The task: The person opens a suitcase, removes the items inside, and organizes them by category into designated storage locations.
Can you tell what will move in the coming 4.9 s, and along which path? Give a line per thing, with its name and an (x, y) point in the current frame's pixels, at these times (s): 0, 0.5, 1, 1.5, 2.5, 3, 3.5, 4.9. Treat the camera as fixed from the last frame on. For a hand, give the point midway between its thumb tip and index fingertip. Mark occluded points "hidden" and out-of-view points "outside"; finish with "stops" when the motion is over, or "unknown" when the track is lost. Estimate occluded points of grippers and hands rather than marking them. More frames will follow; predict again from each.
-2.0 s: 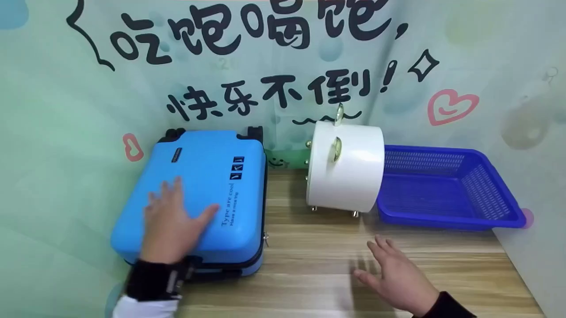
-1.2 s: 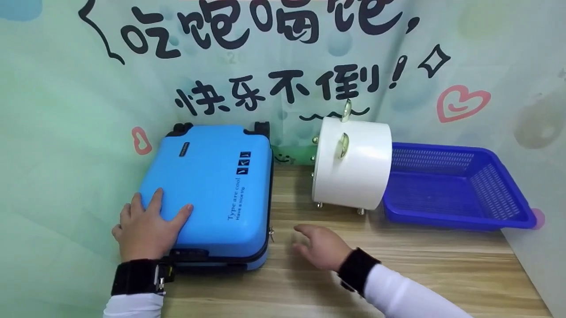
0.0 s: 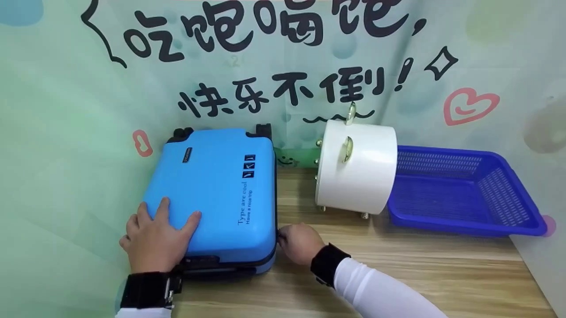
blue hard-shell suitcase: (212, 199) (214, 199) (218, 205) (220, 208) (226, 207) (234, 208) stops
left hand: (181, 199) (185, 221) (197, 228) (202, 232) (216, 236) (244, 230) (298, 204) (269, 231)
right hand: (282, 236) (284, 244) (293, 234) (296, 239) (304, 234) (317, 218) stops

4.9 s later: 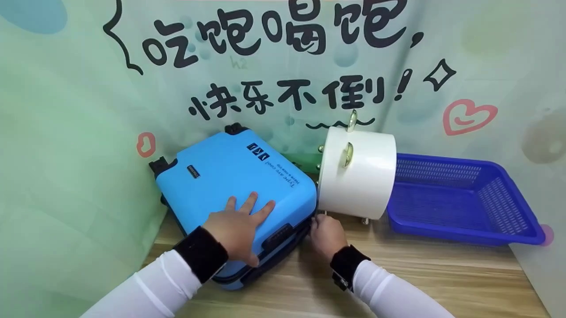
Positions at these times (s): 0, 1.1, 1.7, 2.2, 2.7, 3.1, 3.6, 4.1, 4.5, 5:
blue hard-shell suitcase: (236, 202) (237, 204) (237, 202) (239, 201) (235, 201) (232, 200) (230, 199) (228, 195) stops
left hand: (267, 225) (270, 214) (187, 164) (184, 164) (180, 169) (178, 170) (175, 174) (175, 187) (176, 189) (181, 196)
right hand: (311, 218) (293, 236) (292, 235) (295, 232) (295, 225) (295, 223) (291, 222) (293, 209) (291, 214) (294, 213)

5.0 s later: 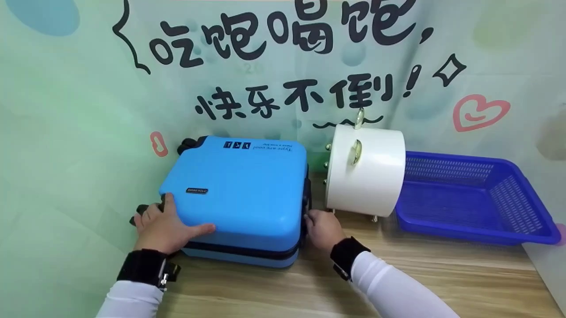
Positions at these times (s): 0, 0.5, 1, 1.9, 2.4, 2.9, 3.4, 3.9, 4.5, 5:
left hand: (192, 201) (195, 203) (196, 204) (201, 208) (202, 211) (203, 212) (204, 214) (206, 216) (211, 221) (221, 226)

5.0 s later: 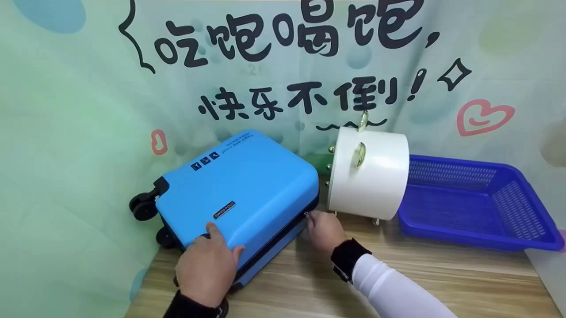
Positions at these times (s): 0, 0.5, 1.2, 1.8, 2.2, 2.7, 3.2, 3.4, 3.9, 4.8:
left hand: (223, 227) (185, 216) (212, 224) (225, 228) (229, 228) (253, 229) (257, 228) (261, 224) (227, 212) (200, 216)

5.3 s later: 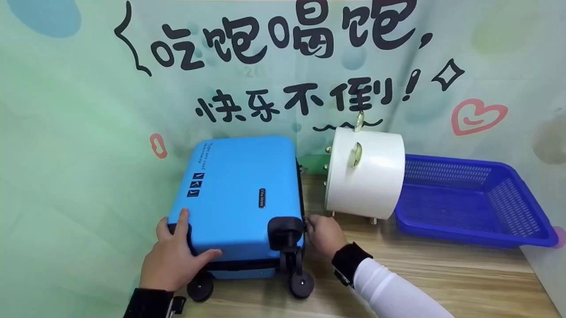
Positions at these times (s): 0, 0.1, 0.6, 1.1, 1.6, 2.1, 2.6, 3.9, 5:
left hand: (202, 221) (203, 221) (208, 222) (211, 222) (213, 223) (207, 221) (216, 218) (211, 220) (217, 224)
right hand: (306, 220) (307, 220) (310, 220) (314, 221) (314, 222) (317, 224) (312, 221) (312, 233) (316, 221)

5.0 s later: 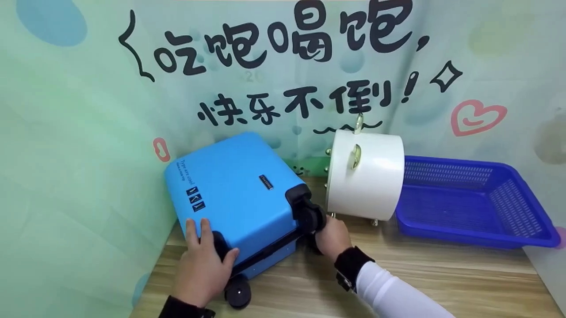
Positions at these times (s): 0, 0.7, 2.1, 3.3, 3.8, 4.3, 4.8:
blue hard-shell suitcase: (237, 201) (234, 202) (230, 205) (215, 207) stops
left hand: (219, 226) (221, 227) (239, 240) (249, 236) (261, 224) (270, 236) (274, 234)
right hand: (317, 223) (314, 222) (313, 215) (297, 205) (294, 215) (292, 223) (290, 240)

